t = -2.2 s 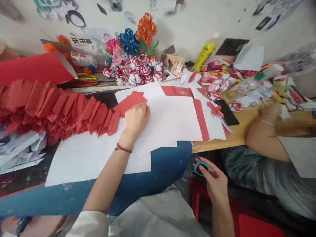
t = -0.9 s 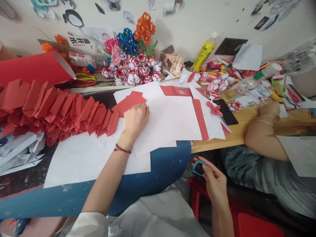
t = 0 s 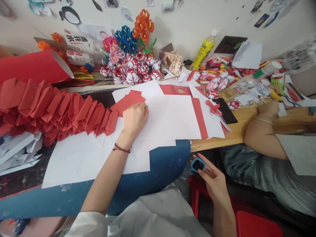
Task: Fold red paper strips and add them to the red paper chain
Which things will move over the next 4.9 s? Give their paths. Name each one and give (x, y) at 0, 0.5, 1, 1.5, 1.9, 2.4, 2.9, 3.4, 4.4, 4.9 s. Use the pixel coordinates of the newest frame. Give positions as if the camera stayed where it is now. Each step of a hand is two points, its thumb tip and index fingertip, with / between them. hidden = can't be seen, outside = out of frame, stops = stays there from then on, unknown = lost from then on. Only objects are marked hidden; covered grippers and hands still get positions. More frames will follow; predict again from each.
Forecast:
blue smartwatch: (198, 165) (197, 165) (197, 166) (197, 166) (197, 166) (197, 167) (197, 177) (218, 177) (169, 84) (169, 101)
left hand: (145, 107)/(144, 113) (145, 107)/(144, 113) (145, 107)/(144, 113) (145, 107)/(143, 113) (146, 107)/(143, 113) (146, 107)/(143, 113) (146, 108)/(144, 113) (145, 108)/(144, 112) (160, 79)/(162, 82) (158, 93)/(163, 88)
right hand: (199, 168)/(200, 155) (199, 168)/(200, 154) (198, 169)/(199, 155) (199, 169)/(199, 155) (199, 169)/(199, 155) (204, 164)/(199, 156) (204, 163)/(200, 175) (245, 181)/(226, 168) (184, 90)/(178, 90) (177, 107)/(175, 112)

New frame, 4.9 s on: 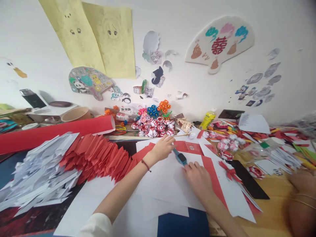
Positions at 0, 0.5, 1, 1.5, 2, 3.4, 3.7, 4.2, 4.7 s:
red paper strip: (148, 150) (152, 152) (152, 151) (149, 151) (151, 150) (148, 154) (147, 157) (145, 160) (146, 162)
left hand: (172, 149)/(177, 146) (150, 159)/(148, 159) (151, 158)/(146, 157) (146, 149)/(145, 152) (147, 154)/(150, 147) (151, 155)/(148, 158) (149, 151)/(148, 152) (146, 150)/(147, 154) (147, 151)/(145, 156)
right hand: (189, 166)/(187, 171) (157, 146)/(153, 143) (160, 146)/(157, 143) (149, 149)/(150, 152) (153, 147)/(152, 153) (150, 149)/(154, 156) (149, 150)/(153, 157) (145, 154)/(151, 162) (147, 154)/(151, 160)

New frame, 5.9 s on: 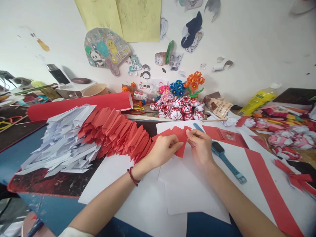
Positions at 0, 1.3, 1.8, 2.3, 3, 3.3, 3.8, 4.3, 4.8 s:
red paper strip: (182, 142) (176, 137) (174, 142) (178, 141) (179, 143) stops
left hand: (182, 143)/(174, 150) (174, 131)/(173, 129) (168, 131)/(167, 132) (171, 130)/(172, 132) (173, 130)/(173, 133) (173, 130)/(173, 134) (172, 131)/(172, 134) (171, 130)/(172, 134) (172, 133)/(168, 141)
right hand: (185, 131)/(191, 139) (175, 137)/(174, 128) (174, 137)/(171, 131) (176, 136)/(175, 133) (174, 137)/(173, 136) (175, 137)/(173, 136) (174, 137)/(172, 136) (174, 138)/(173, 140) (175, 138)/(174, 140)

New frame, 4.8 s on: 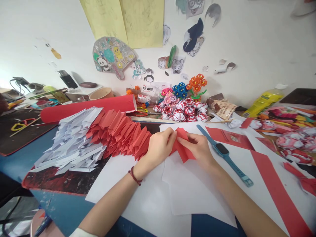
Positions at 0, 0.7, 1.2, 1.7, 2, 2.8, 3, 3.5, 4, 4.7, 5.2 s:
blue smartwatch: (222, 149) (222, 149) (222, 149) (222, 149) (222, 149) (222, 150) (223, 152) (230, 180) (215, 165) (198, 184) (192, 177)
red paper strip: (185, 145) (183, 144) (185, 132) (187, 125) (185, 129) (183, 127) (182, 127) (184, 127) (183, 127) (184, 126) (188, 128)
left hand: (176, 133)/(172, 142) (174, 132)/(171, 141) (173, 130)/(173, 131) (177, 133)/(175, 135) (178, 137)/(176, 140) (176, 137)/(174, 140) (175, 136)/(174, 138) (176, 136)/(175, 138) (175, 136)/(174, 138) (176, 137)/(174, 139) (180, 139)/(179, 141)
right hand: (179, 138)/(178, 141) (178, 137)/(182, 145) (182, 134)/(184, 125) (182, 135)/(180, 129) (181, 135)/(179, 138) (219, 153)/(224, 150) (220, 154)/(225, 151) (233, 187)/(235, 170) (180, 183)/(192, 194) (201, 192)/(198, 172) (199, 139)/(198, 136)

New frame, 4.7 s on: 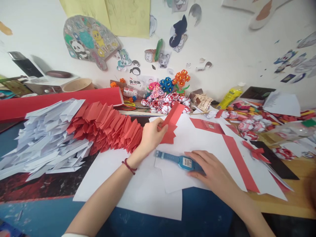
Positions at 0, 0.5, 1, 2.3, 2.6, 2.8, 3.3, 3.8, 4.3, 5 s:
blue smartwatch: (187, 163) (182, 158) stops
left hand: (166, 126)/(164, 129) (170, 128)/(169, 130) (170, 123)/(169, 127) (181, 141)/(175, 140) (167, 129)/(169, 126) (166, 128)/(166, 130) (167, 127)/(168, 126) (168, 127)/(167, 125) (171, 125)/(166, 128) (169, 124)/(167, 127)
right hand: (189, 170)/(186, 155) (186, 126)/(185, 124) (173, 120)/(171, 125) (172, 123)/(174, 131) (171, 124)/(173, 131) (171, 124)/(173, 132) (171, 125)/(171, 130) (169, 126)/(169, 131) (168, 127)/(167, 130) (169, 126)/(168, 128)

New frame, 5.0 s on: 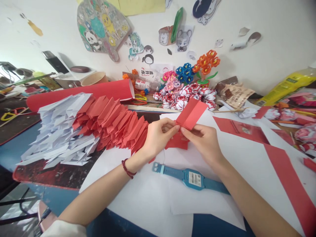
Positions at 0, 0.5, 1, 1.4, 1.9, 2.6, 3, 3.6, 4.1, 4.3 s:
blue smartwatch: (194, 179) (194, 179) (194, 179) (194, 179) (194, 185) stops
left hand: (181, 126)/(179, 128) (178, 124)/(178, 130) (178, 126)/(176, 132) (188, 141)/(179, 146) (202, 196)/(193, 177) (191, 149)/(183, 153) (176, 126)/(175, 130) (180, 130)/(179, 136) (177, 129)/(176, 134) (175, 128)/(175, 134)
right hand: (182, 129)/(181, 130) (181, 129)/(180, 130) (181, 130)/(181, 132) (186, 127)/(186, 130) (184, 129)/(185, 134) (183, 130)/(184, 133) (181, 130)/(181, 132) (183, 129)/(182, 129) (181, 131)/(180, 132) (180, 132)/(179, 131)

